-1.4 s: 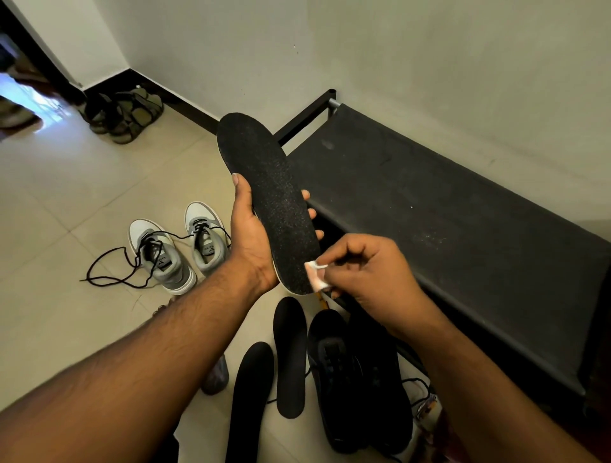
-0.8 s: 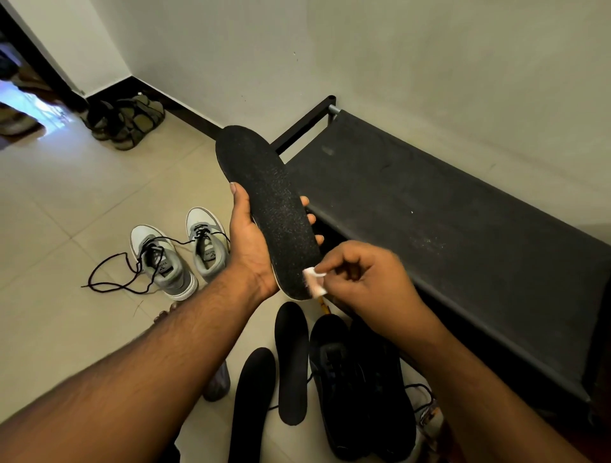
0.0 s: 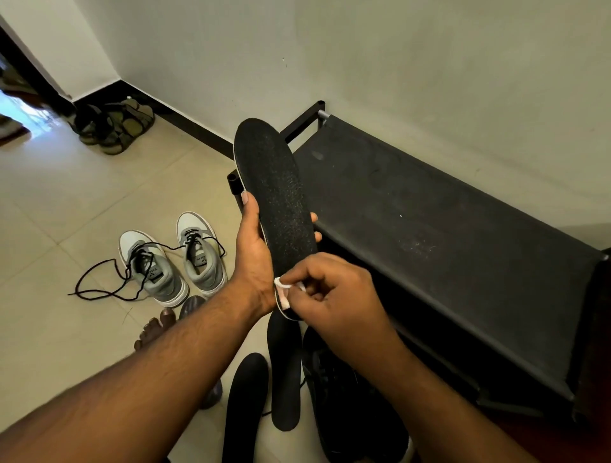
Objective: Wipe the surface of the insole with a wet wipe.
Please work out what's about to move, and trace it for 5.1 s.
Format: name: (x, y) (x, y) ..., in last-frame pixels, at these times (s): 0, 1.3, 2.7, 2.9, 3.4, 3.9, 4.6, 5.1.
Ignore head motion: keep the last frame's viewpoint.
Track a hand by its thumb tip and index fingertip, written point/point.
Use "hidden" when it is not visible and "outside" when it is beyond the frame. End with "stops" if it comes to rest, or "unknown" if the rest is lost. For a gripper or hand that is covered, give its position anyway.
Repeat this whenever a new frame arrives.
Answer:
black insole with white edge: (280, 212) (299, 218) (277, 210) (284, 218) (279, 219) (269, 236) (296, 253) (291, 257)
folded white wet wipe: (284, 292) (327, 268) (292, 302) (296, 288) (331, 280) (327, 297) (334, 276) (323, 277)
left hand: (252, 190)/(315, 210) (275, 196)/(337, 229) (251, 193)/(309, 211) (261, 197)/(321, 220) (247, 194)/(316, 210) (201, 183)/(288, 183) (253, 193)/(314, 203) (241, 193)/(311, 204)
right hand: (289, 289)/(282, 285) (323, 267)/(316, 261) (294, 296)/(288, 291) (300, 285)/(294, 282) (330, 279)/(327, 268) (327, 293)/(320, 283) (323, 273)/(319, 268) (316, 270)/(311, 265)

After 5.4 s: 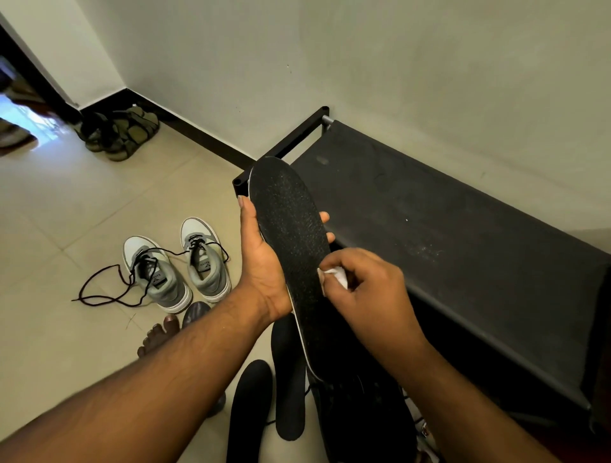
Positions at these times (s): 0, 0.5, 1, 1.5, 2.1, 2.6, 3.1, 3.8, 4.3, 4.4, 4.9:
black insole with white edge: (301, 263) (311, 266) (324, 281) (328, 289) (325, 300) (328, 299) (323, 299) (326, 300) (328, 303) (332, 306) (337, 305)
folded white wet wipe: (334, 278) (322, 288) (354, 275) (368, 267) (373, 274) (357, 267) (343, 264) (331, 261) (330, 254) (356, 246) (346, 245)
left hand: (243, 196)/(322, 211) (265, 203)/(345, 231) (285, 211)/(341, 226) (287, 211)/(350, 234) (273, 209)/(347, 232) (295, 213)/(350, 237) (280, 205)/(343, 230) (288, 205)/(346, 226) (295, 209)/(350, 231) (300, 211)/(355, 230) (301, 214)/(357, 237)
right hand: (325, 273)/(320, 269) (314, 288)/(307, 278) (344, 273)/(340, 270) (355, 265)/(351, 259) (362, 273)/(364, 270) (352, 263)/(351, 268) (334, 265)/(332, 268) (323, 261)/(322, 260) (325, 253)/(321, 250) (349, 244)/(345, 244) (339, 244)/(336, 241)

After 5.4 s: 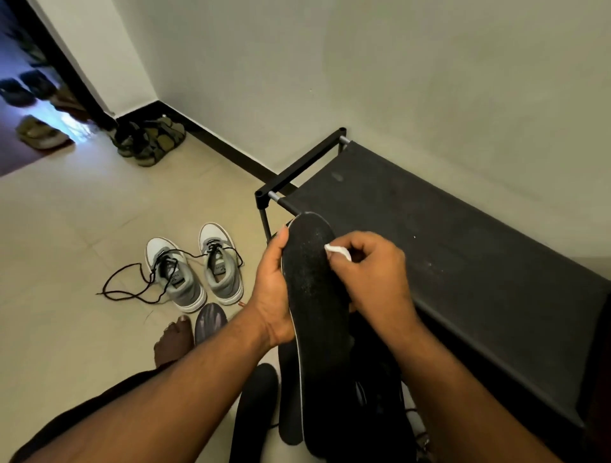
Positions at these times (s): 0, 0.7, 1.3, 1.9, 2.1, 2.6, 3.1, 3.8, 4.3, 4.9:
black insole with white edge: (320, 325) (338, 312) (332, 316) (329, 318) (321, 310) (324, 314) (286, 303) (195, 347) (223, 311) (231, 300)
folded white wet wipe: (338, 252) (352, 229) (329, 230) (338, 229) (304, 261) (349, 229) (312, 284) (269, 335) (268, 319) (267, 322)
insole with pink powder streaks: (210, 322) (210, 322) (210, 322) (210, 322) (210, 322) (210, 322) (210, 322) (210, 322) (210, 322) (200, 306)
left hand: (287, 228)/(342, 248) (297, 220)/(353, 237) (302, 224)/(355, 246) (307, 227)/(356, 251) (296, 219)/(339, 257) (300, 218)/(352, 247) (254, 212)/(307, 230) (198, 242)/(247, 249) unknown
right hand: (329, 250)/(325, 252) (347, 226)/(343, 230) (323, 226)/(319, 222) (334, 228)/(326, 222) (300, 260)/(290, 252) (346, 228)/(338, 228) (305, 283)/(305, 283) (262, 336)/(260, 328) (264, 321)/(262, 319) (263, 319)/(263, 320)

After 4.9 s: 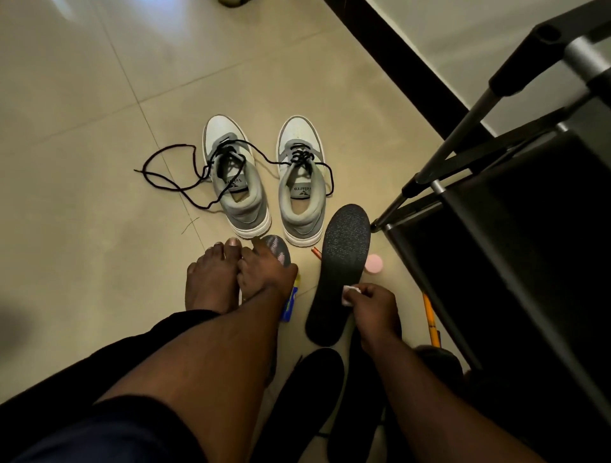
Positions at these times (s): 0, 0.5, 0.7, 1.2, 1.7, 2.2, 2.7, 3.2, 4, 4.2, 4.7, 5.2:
black insole with white edge: (338, 273) (521, 309) stops
folded white wet wipe: (350, 295) (379, 337) (452, 408) hidden hidden hidden hidden hidden hidden hidden hidden hidden
right hand: (346, 288)/(344, 288) (365, 330)/(366, 328) (434, 401)/(445, 395) unknown

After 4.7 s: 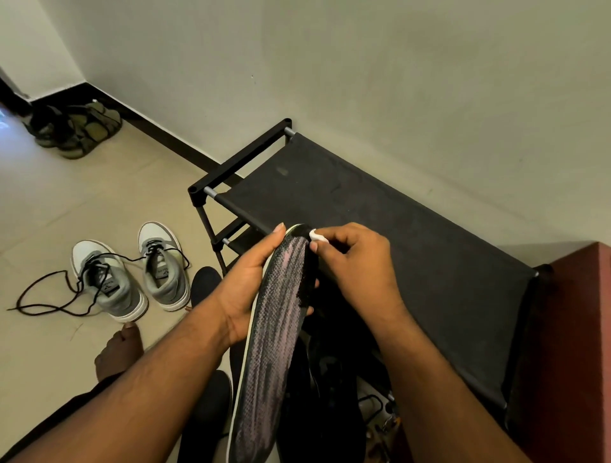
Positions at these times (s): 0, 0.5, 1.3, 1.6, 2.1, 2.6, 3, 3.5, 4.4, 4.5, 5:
folded white wet wipe: (318, 237) (283, 249) (274, 258) (284, 256) (260, 263) (274, 258) (261, 295) (243, 299) (248, 292) (238, 299) (244, 308)
insole with pink powder streaks: (273, 342) (258, 346) (259, 355) (257, 344) (256, 338) (241, 351) (203, 444) (227, 398) (240, 365) (242, 363) (230, 375)
left hand: (289, 225)/(320, 261) (269, 224)/(311, 260) (282, 238)/(309, 266) (269, 225)/(304, 257) (260, 221)/(291, 250) (230, 235)/(281, 261) (190, 283)/(254, 314) (217, 266)/(267, 303) (220, 247)/(263, 273) (220, 246)/(260, 271) (199, 255)/(250, 280)
right hand: (315, 239)/(311, 233) (283, 251)/(275, 241) (279, 259)/(266, 250) (283, 255)/(274, 251) (266, 264)/(253, 257) (277, 256)/(270, 238) (252, 301)/(251, 291) (242, 303)/(232, 296) (243, 293)/(238, 287) (229, 301)/(224, 293) (247, 305)/(231, 300)

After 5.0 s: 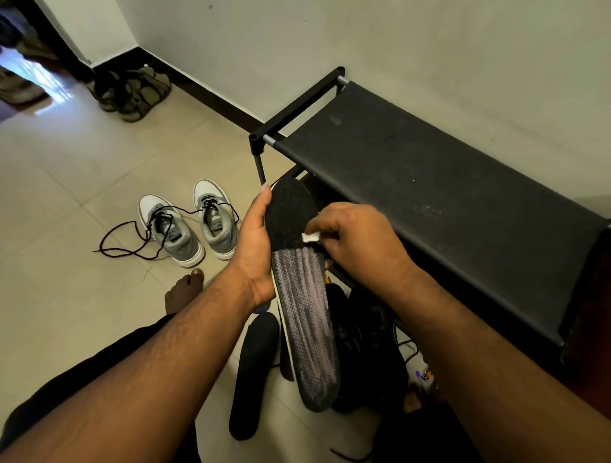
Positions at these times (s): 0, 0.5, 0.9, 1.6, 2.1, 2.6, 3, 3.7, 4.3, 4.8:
folded white wet wipe: (311, 237) (319, 255) (325, 256) (337, 207) (351, 198) (315, 227) (319, 226) (333, 202) (313, 236) (316, 241)
insole with pink powder streaks: (301, 291) (325, 306) (332, 302) (339, 258) (324, 243) (314, 258) (314, 258) (328, 256) (319, 239) (317, 238)
left hand: (271, 187)/(319, 209) (297, 198)/(343, 225) (301, 194)/(350, 222) (301, 154)/(352, 179) (289, 153)/(347, 179) (298, 161)/(343, 186) (322, 175)/(352, 200) (319, 181)/(365, 207) (307, 167)/(351, 197) (301, 172)/(344, 193)
right hand: (314, 234)/(299, 230) (323, 258)/(314, 247) (326, 253)/(317, 248) (327, 202)/(327, 207) (344, 192)/(341, 195) (312, 226)/(302, 221) (312, 226)/(303, 221) (326, 199)/(318, 196) (306, 241)/(299, 233) (311, 251)/(305, 242)

